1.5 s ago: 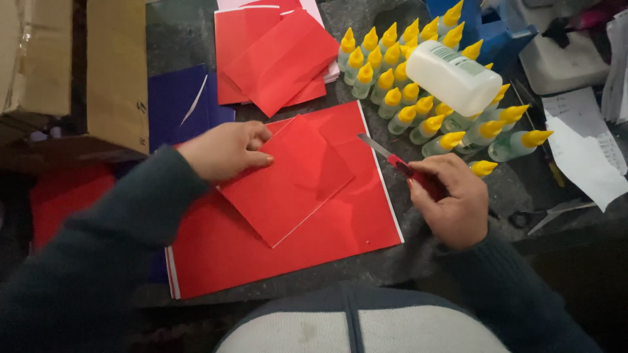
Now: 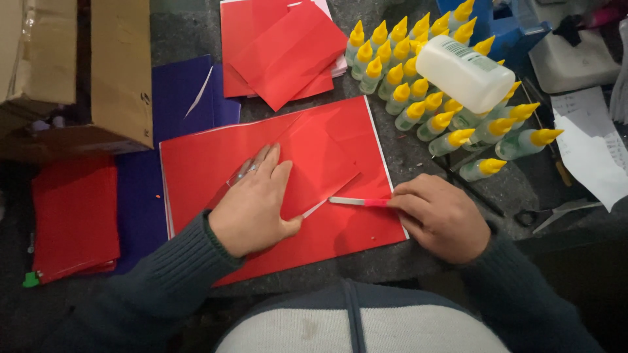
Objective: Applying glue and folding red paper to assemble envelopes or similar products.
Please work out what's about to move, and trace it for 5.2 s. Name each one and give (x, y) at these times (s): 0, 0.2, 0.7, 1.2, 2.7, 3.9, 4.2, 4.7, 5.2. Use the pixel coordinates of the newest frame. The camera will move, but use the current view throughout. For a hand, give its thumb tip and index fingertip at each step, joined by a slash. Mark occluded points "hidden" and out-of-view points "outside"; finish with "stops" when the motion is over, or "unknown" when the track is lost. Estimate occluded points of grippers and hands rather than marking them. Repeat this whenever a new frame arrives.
red-handled utility knife: (373, 203) (380, 193) (383, 186) (386, 182) (374, 164) (354, 135) (383, 145) (402, 174) (405, 185)
left hand: (297, 222)/(284, 165) (298, 222)/(282, 165) (338, 206)/(339, 148) (345, 223)/(341, 156) (348, 226)/(327, 149) (349, 222)/(326, 148) (332, 204)/(304, 140) (327, 200)/(308, 156) (335, 204)/(305, 162)
right hand: (400, 218)/(392, 202) (401, 209)/(395, 195) (399, 205)/(395, 188) (402, 193)/(400, 180) (385, 174)/(384, 164) (368, 149)/(365, 135) (399, 162)/(400, 146) (421, 191)/(422, 175) (426, 201)/(426, 187)

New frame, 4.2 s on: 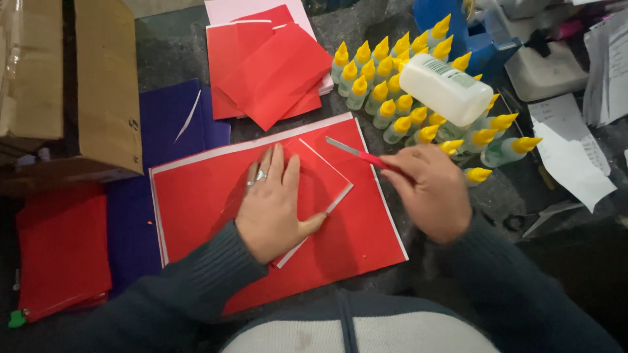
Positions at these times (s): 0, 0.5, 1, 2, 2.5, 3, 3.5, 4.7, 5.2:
red-handled utility knife: (369, 158) (388, 184) (392, 195) (389, 195) (387, 191) (385, 198) (384, 199) (378, 194) (373, 192)
left hand: (322, 218)/(291, 156) (317, 214)/(296, 171) (325, 218)/(294, 177) (323, 210)/(294, 180) (320, 206)/(293, 178) (316, 203)/(293, 179) (314, 203)/(293, 178) (318, 206)/(293, 178) (333, 217)/(308, 152)
right hand: (385, 173)/(385, 158) (408, 200)/(408, 185) (414, 210)/(413, 196) (408, 209)/(406, 195) (408, 206)/(406, 192) (408, 210)/(404, 197) (406, 212)/(402, 199) (394, 206)/(394, 192) (383, 205)/(387, 191)

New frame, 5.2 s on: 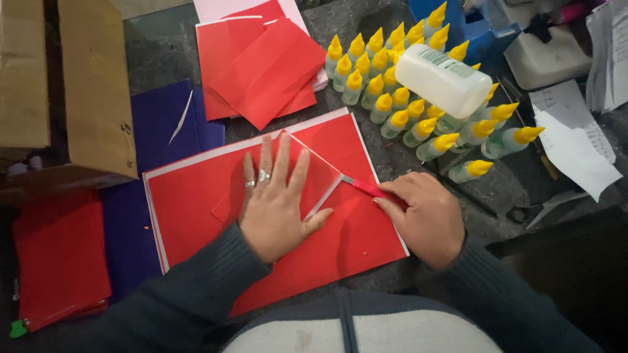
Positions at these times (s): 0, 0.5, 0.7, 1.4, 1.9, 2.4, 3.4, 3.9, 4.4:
red-handled utility knife: (369, 188) (371, 186) (369, 184) (372, 182) (368, 177) (350, 164) (332, 141) (381, 146) (395, 169)
folded red paper with pale back: (289, 194) (297, 192) (296, 192) (301, 191) (302, 193) (302, 193) (302, 193) (299, 197) (300, 205)
left hand: (329, 214)/(301, 149) (333, 220)/(289, 149) (333, 218)/(289, 151) (337, 218)/(291, 152) (338, 219)/(291, 153) (337, 221)/(293, 152) (336, 222)/(290, 153) (323, 227)/(276, 152) (324, 231)/(265, 146)
right hand: (379, 201)/(382, 187) (380, 200)/(385, 185) (377, 197)/(380, 184) (384, 194)/(387, 181) (380, 188)/(383, 176) (364, 174)/(365, 164) (345, 154)/(348, 144) (350, 184)/(357, 169) (315, 174)/(315, 141)

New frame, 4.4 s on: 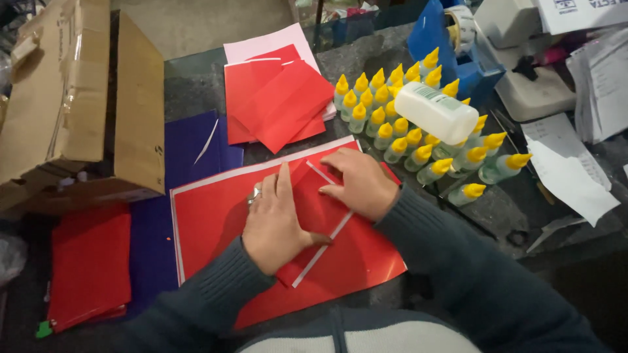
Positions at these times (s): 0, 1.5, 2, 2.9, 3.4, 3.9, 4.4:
folded red paper with pale back: (309, 218) (293, 184) (291, 188) (277, 191) (256, 209) (286, 204) (292, 204)
red paper sheet with white edge: hidden hidden hidden (336, 149) (264, 178) (267, 261) (267, 261)
left hand: (331, 242)/(281, 164) (252, 184)/(262, 179) (247, 190)/(253, 189) (240, 187)/(252, 176) (223, 169)/(251, 173) (246, 194)/(254, 181) (249, 197)/(258, 181)
right hand: (323, 192)/(324, 163) (344, 152)/(337, 149) (347, 149)/(341, 149) (389, 122)/(384, 121) (336, 196)/(322, 196) (344, 191)/(322, 179) (347, 163)/(341, 158)

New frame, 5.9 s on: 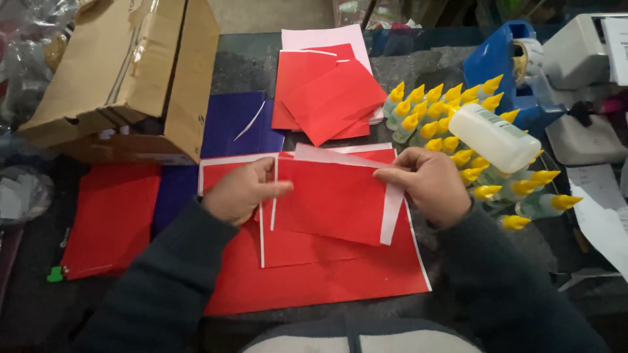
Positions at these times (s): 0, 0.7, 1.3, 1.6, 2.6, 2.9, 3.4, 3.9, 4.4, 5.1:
folded red paper with pale back: (343, 191) (389, 156) (351, 204) (345, 192) (346, 205) (341, 203) (336, 177) (332, 176) (338, 187) (338, 181)
red paper sheet with white edge: (326, 201) (342, 219) stops
left hand: (287, 183)/(298, 166) (281, 180)/(282, 151) (301, 187)/(305, 186) (295, 182)/(296, 173) (310, 227)/(320, 218) (319, 223)/(313, 213) (310, 196)/(299, 196) (312, 196)/(308, 182) (318, 212)/(318, 206) (324, 219)/(325, 176)
right hand: (381, 173)/(389, 177) (455, 152)/(464, 149) (384, 166)/(386, 165) (380, 179)/(381, 153) (365, 181)/(361, 157) (360, 189)/(354, 165) (385, 166)/(399, 138) (370, 204)/(365, 201) (371, 212)/(368, 207) (363, 196)/(375, 203)

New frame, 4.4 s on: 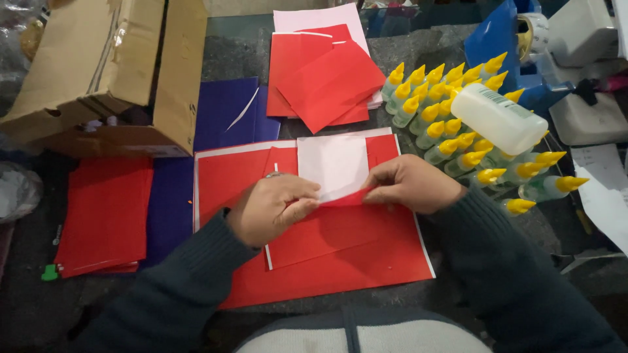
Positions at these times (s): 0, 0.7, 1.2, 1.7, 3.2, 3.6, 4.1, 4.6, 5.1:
folded red paper with pale back: (334, 178) (334, 172) (335, 172) (333, 176) (355, 160) (351, 159) (347, 161) (353, 169) (348, 168)
left hand: (314, 205)/(313, 199) (321, 212)/(319, 168) (342, 260)/(346, 198) (319, 208)/(317, 199) (268, 168)/(308, 175) (320, 211)/(312, 202) (322, 210)/(319, 203) (320, 211)/(324, 202) (317, 207)/(319, 199)
right hand: (369, 202)/(365, 198) (360, 187)/(372, 193) (360, 187)/(372, 193) (364, 210)/(373, 198) (386, 182)/(383, 177) (383, 179)/(377, 170) (379, 186)/(377, 179) (371, 220)/(361, 194) (370, 199)/(370, 182)

